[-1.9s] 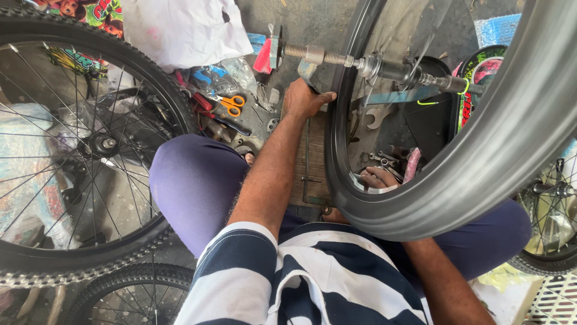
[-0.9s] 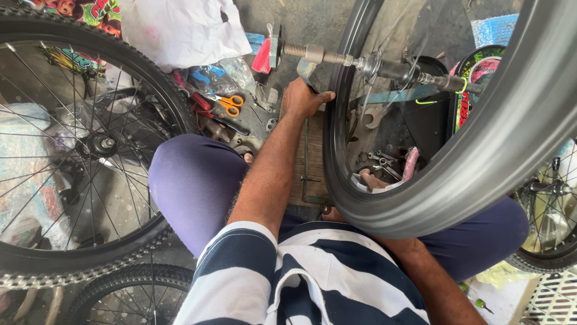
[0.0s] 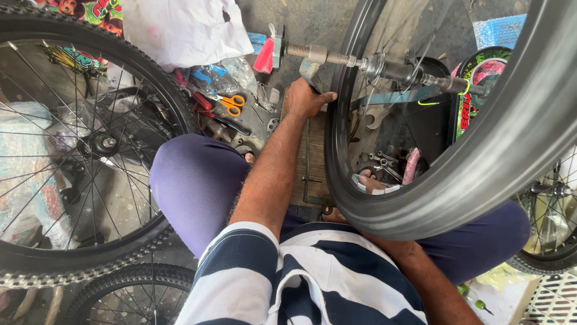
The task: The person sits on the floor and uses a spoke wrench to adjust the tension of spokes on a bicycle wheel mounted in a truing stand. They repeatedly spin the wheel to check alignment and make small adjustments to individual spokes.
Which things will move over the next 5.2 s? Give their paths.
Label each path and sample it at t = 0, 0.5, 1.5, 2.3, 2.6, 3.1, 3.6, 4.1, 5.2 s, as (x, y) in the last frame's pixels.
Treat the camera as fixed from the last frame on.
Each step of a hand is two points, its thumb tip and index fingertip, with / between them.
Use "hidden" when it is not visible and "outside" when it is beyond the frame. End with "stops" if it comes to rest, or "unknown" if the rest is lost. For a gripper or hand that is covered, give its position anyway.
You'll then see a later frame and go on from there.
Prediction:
small round metal spoke wrench: hidden hidden (373, 165) (352, 161) (349, 160) (352, 161) (349, 164) (353, 167) (355, 166)
left hand: (335, 98)/(317, 86) (335, 99)/(318, 86) (348, 112)/(343, 107) (354, 126)/(358, 117) (354, 125)/(359, 118) (354, 126)/(359, 119) (355, 126)/(359, 121) (347, 124)/(354, 120) (360, 130)/(361, 127)
right hand: (341, 222)/(342, 204) (344, 219)/(344, 204) (367, 161)/(362, 158) (356, 155)/(351, 153) (347, 169)/(345, 158) (353, 154)/(349, 153) (347, 165)/(341, 148) (347, 162)/(354, 162) (351, 171)/(356, 156)

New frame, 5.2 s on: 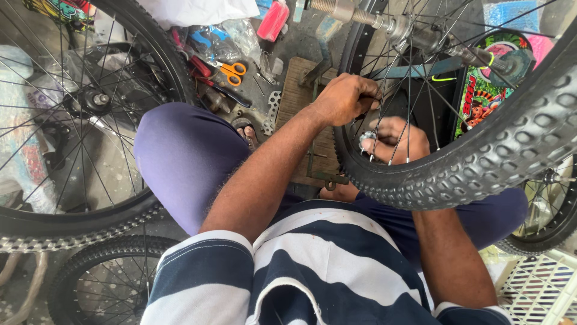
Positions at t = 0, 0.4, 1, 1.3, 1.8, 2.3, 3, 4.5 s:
small round metal spoke wrench: (368, 141) (379, 130) (370, 137) hidden hidden hidden hidden (374, 144)
left hand: (374, 105)/(375, 103) (377, 108)/(379, 102) (371, 136)/(373, 119) (371, 129)/(372, 110) (388, 159)/(389, 147) (364, 125)/(364, 110) (381, 137)/(365, 117) (367, 142)/(371, 122)
right hand: (365, 144)/(369, 130) (384, 131)/(384, 122) (370, 135)/(373, 122) (369, 150)/(376, 137) (378, 205)/(389, 179) (381, 202)/(395, 186) (385, 202)/(401, 184) (379, 143)/(373, 130)

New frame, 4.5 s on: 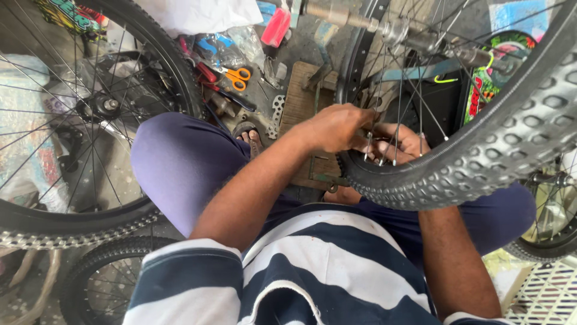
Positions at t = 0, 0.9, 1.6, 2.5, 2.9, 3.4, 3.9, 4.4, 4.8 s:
black bicycle wheel with knobby tire: (423, 42) (425, 38) (425, 42) (418, 51) (417, 50) (418, 44) (417, 53) stops
small round metal spoke wrench: (375, 144) hidden (374, 113) hidden hidden hidden (377, 141) (375, 145) (373, 148)
left hand: (368, 143)/(372, 122) (390, 121)/(376, 96) (335, 79)/(315, 56) (345, 74)/(325, 61) stops
right hand: (380, 144)/(374, 131) (363, 130)/(367, 124) (375, 111)/(378, 103) (368, 192)/(379, 161) (390, 158)/(398, 141) (426, 117)/(424, 96) (391, 147)/(380, 132) (389, 145)/(379, 132) (382, 143)/(376, 132)

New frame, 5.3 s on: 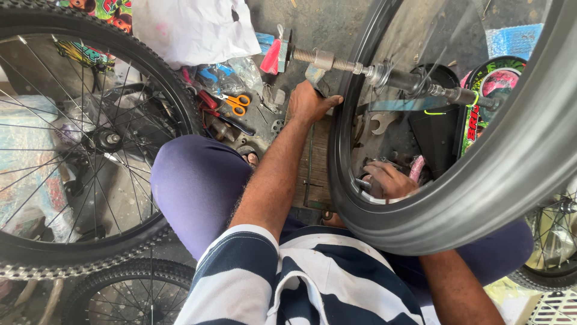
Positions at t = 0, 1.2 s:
right hand: (366, 183)/(367, 166) (349, 217)/(346, 207)

